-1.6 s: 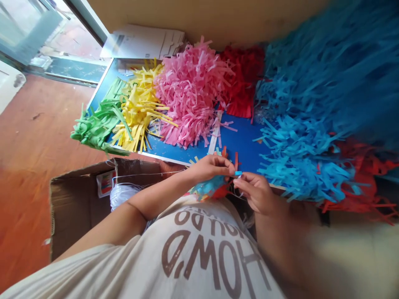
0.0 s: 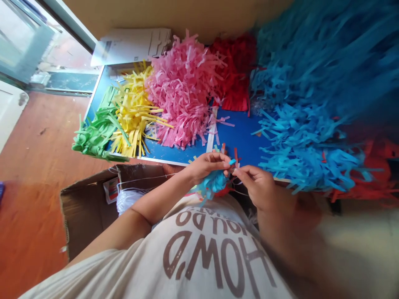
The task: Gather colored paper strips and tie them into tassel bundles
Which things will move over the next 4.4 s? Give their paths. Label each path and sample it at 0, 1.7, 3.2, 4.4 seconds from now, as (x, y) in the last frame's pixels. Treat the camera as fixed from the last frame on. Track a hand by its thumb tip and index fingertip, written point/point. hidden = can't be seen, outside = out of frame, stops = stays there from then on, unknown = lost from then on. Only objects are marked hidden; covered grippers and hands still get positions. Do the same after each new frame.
blue paper tassel: (213, 183) (204, 169) (207, 181) (207, 181)
red fringed paper sheet: hidden hidden (229, 57) (227, 34)
white string: (237, 181) (269, 172) hidden hidden
left hand: (232, 166)/(230, 165) (233, 196)/(232, 196) (226, 52)/(221, 56) outside/(222, 1)
right hand: (236, 170)/(235, 178) (379, 126)/(389, 128) (237, 59)/(237, 68) (219, 79)/(229, 67)

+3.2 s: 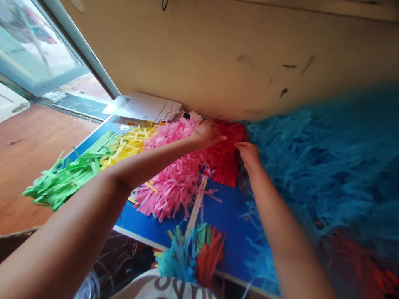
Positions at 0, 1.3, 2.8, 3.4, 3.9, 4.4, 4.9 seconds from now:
red fringed paper sheet: (227, 141) (227, 128) (222, 193) (233, 215) (234, 216) (226, 217) (228, 220)
left hand: (225, 139)/(220, 137) (227, 105)/(225, 111) (208, 204)/(214, 192) (225, 233)/(231, 218) (224, 230)/(229, 218) (212, 222)/(211, 221) (220, 213)/(212, 212)
right hand: (233, 141)/(232, 145) (216, 155)/(226, 145) (208, 204)/(208, 197) (210, 224)/(209, 204) (233, 239)/(225, 219) (239, 239)/(233, 228) (237, 223)/(239, 227)

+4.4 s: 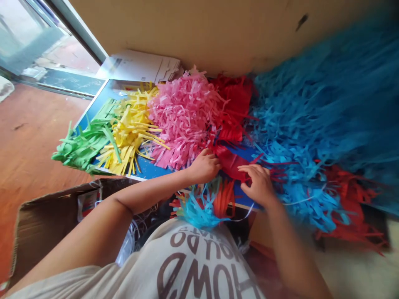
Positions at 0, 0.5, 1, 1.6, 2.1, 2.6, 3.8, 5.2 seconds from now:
left hand: (220, 168)/(218, 169) (226, 161)/(219, 163) (223, 157)/(218, 159) (224, 165)/(225, 167) (222, 162)/(222, 166) (221, 158)/(217, 161) (224, 160)/(221, 161) (217, 159)/(212, 160)
right hand: (243, 179)/(238, 172) (241, 168)/(243, 172) (241, 163)/(245, 169) (240, 174)/(236, 171) (238, 169)/(236, 167) (242, 161)/(246, 167) (235, 161)/(234, 162) (243, 164)/(245, 168)

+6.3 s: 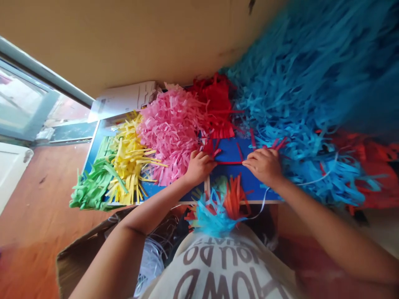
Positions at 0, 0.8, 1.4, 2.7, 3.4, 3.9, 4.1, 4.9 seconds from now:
red fringed paper sheet: (229, 164) (236, 162) (227, 160) (217, 195) (204, 188) (221, 191) (223, 197) (225, 202)
white string: (264, 202) (264, 202) (264, 202) (264, 202) (264, 202) (260, 207) (257, 209) (254, 202)
left hand: (217, 164)/(216, 165) (224, 166)/(225, 166) (223, 161)/(227, 161) (222, 182)/(223, 181) (210, 166)/(210, 166) (224, 176)/(226, 174) (227, 178)/(229, 177) (227, 183)/(228, 180)
right hand: (244, 161)/(245, 164) (246, 160)/(247, 160) (231, 160)/(230, 162) (226, 171)/(231, 172) (249, 137)/(248, 139) (237, 171)/(237, 168) (237, 178)/(241, 172) (235, 180)/(237, 174)

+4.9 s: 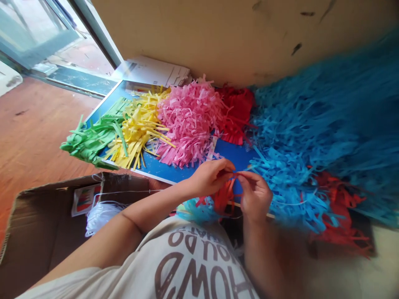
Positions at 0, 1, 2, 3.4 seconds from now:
white string: (239, 203) (240, 203) (248, 175) (237, 168)
left hand: (233, 174)/(234, 172) (253, 181)/(252, 181) (242, 169)/(232, 168) (224, 165)/(221, 165)
right hand: (238, 175)/(240, 172) (254, 183)/(250, 179) (265, 179)/(262, 181) (242, 175)/(241, 175)

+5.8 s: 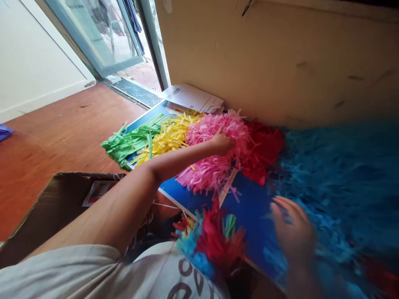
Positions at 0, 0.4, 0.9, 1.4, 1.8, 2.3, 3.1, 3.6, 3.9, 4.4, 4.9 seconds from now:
pink fringed paper sheet: hidden (220, 129) (229, 129) (229, 129) (226, 131) (224, 129) (222, 90) (256, 113) (274, 169) (255, 204) (253, 205)
left hand: (228, 153)/(234, 150) (212, 150)/(218, 136) (227, 140)/(222, 138) (218, 135)/(219, 136) (219, 136)/(217, 135) (219, 134)/(219, 126) (232, 43)/(226, 41) (257, 122)/(257, 124) (248, 177)/(256, 177) (239, 206)/(243, 203) (232, 202)/(232, 203)
right hand: (272, 202)/(273, 196) (232, 137)/(228, 132) (241, 130)/(237, 126) (247, 129)/(244, 124) (231, 138)/(229, 135) (224, 145)/(222, 137) unknown

